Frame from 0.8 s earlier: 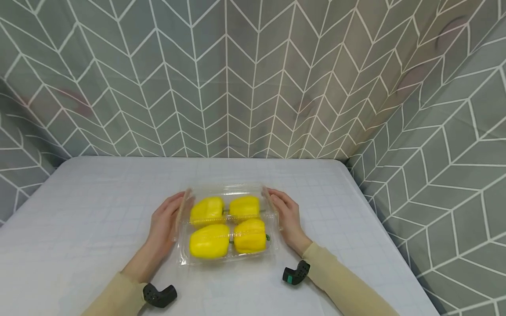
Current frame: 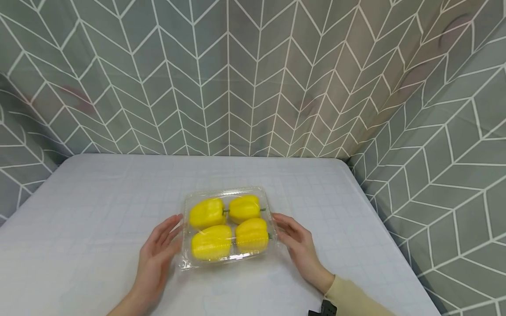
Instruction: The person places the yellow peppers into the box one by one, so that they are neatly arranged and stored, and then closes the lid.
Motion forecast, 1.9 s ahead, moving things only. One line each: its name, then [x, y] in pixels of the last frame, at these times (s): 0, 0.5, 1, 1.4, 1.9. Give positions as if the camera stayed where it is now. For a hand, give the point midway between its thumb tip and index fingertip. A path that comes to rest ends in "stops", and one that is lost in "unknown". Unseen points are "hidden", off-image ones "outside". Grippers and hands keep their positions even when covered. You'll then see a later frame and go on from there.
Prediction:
clear plastic clamshell box: [229, 226] [231, 225] [233, 218] [233, 216] hidden
left hand: [175, 230] [178, 231] [185, 235] [184, 237] unknown
right hand: [274, 225] [276, 230] [277, 229] [277, 235] unknown

